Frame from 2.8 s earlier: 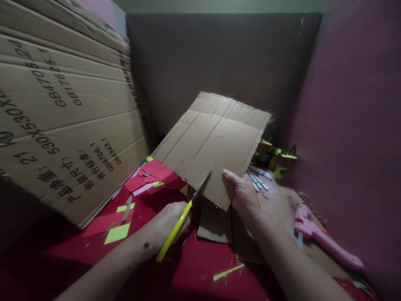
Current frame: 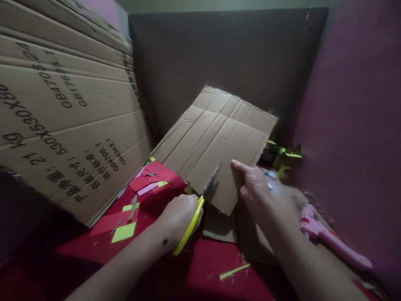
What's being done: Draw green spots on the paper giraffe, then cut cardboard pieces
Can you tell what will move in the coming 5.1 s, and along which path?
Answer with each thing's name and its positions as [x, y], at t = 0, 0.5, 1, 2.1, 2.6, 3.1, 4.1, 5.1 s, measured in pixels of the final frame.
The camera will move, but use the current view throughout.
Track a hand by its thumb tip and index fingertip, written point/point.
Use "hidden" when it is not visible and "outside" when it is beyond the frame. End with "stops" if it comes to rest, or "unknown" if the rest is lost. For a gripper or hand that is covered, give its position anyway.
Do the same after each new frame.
yellow-handled scissors: [201, 200] [204, 194] [205, 193] [205, 197] [202, 200] [204, 195] [196, 207] [198, 200]
brown cardboard sheet: [214, 145] [217, 144] [215, 153] [214, 156] [212, 157] [212, 152] [208, 168] [205, 169]
left hand: [197, 214]/[196, 218] [203, 213]/[204, 219] [208, 213]/[207, 223] [206, 216]/[201, 225] [207, 205]/[201, 219] [207, 214]/[204, 223] [208, 227]/[197, 238] [209, 217]/[198, 232]
right hand: [232, 161]/[238, 160] [229, 165]/[236, 162] [228, 169]/[234, 167] [228, 170]/[236, 170] [229, 171]/[236, 170] [228, 173]/[235, 172] [239, 162]/[242, 161] [236, 166]/[239, 164]

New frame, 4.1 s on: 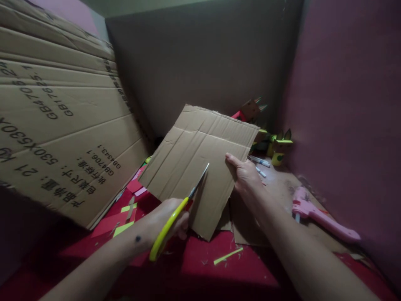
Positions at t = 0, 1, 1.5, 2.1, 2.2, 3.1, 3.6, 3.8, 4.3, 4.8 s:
yellow-handled scissors: [186, 201] [186, 194] [194, 182] [192, 185] [191, 184] [187, 190] [194, 175] stops
left hand: [197, 219]/[188, 230] [198, 209]/[188, 224] [204, 198]/[194, 202] [202, 201]/[192, 214] [198, 203]/[192, 215] [201, 207]/[191, 223] [202, 196]/[197, 199] [203, 193]/[198, 201] [203, 196]/[197, 198] [200, 196]/[196, 198]

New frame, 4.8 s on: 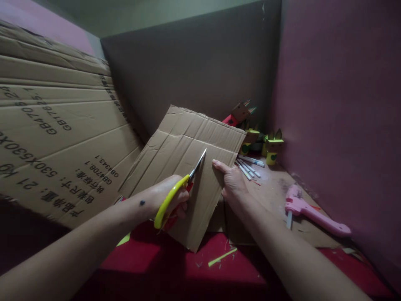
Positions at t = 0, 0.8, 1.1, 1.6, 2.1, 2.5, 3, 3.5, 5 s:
yellow-handled scissors: [186, 179] [184, 182] [187, 187] [189, 175] [190, 176] [186, 177] [187, 169] [188, 172] [186, 174]
brown cardboard sheet: [182, 166] [182, 164] [183, 172] [183, 165] [180, 167] [176, 168] [173, 160] [174, 159] [171, 166]
long cardboard strip: hidden hidden hidden hidden hidden hidden hidden [193, 209] [189, 218]
left hand: [191, 200]/[188, 201] [198, 189]/[187, 204] [197, 200]/[188, 211] [196, 196]/[190, 200] [198, 191]/[187, 198] [193, 198]/[185, 210] [191, 191]/[186, 198] [187, 192]/[183, 197] [185, 194]/[183, 199]
right hand: [213, 161]/[216, 159] [213, 161]/[214, 159] [222, 150]/[225, 151] [222, 152]/[226, 152] [220, 155]/[223, 156] [220, 152]/[221, 153] [219, 153]/[221, 154] [219, 153]/[221, 154] [218, 154]/[216, 152]

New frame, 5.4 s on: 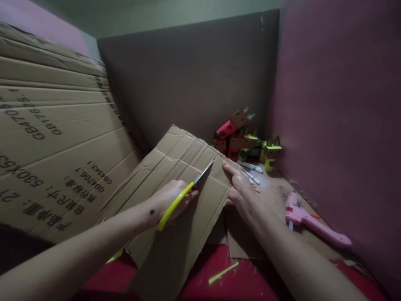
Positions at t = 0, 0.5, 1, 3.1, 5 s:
yellow-handled scissors: [190, 186] [189, 178] hidden hidden [193, 186]
brown cardboard sheet: [168, 176] [166, 172] [173, 173] [146, 178] [146, 178]
long cardboard strip: [191, 226] [190, 228] [192, 227] [205, 184] hidden
left hand: [196, 197]/[186, 205] [191, 197]/[189, 197] unknown
right hand: [219, 164]/[218, 164] [217, 166]/[215, 166] [217, 167]/[217, 165] [222, 159]/[225, 155] unknown

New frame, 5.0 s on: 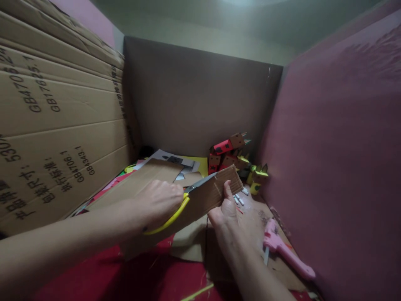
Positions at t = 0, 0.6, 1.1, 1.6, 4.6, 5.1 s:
yellow-handled scissors: [185, 196] [191, 192] [197, 192] [197, 192] hidden hidden
long cardboard strip: hidden [196, 207] [194, 211] [191, 215] [184, 208] [191, 202]
left hand: [170, 201]/[171, 207] [181, 203]/[174, 208] [188, 198]/[184, 205] [186, 195]/[184, 202] unknown

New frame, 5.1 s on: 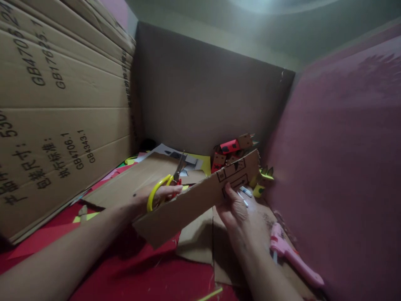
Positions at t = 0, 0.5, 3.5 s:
yellow-handled scissors: hidden [177, 199] [161, 195]
long cardboard strip: [199, 199] hidden [216, 188]

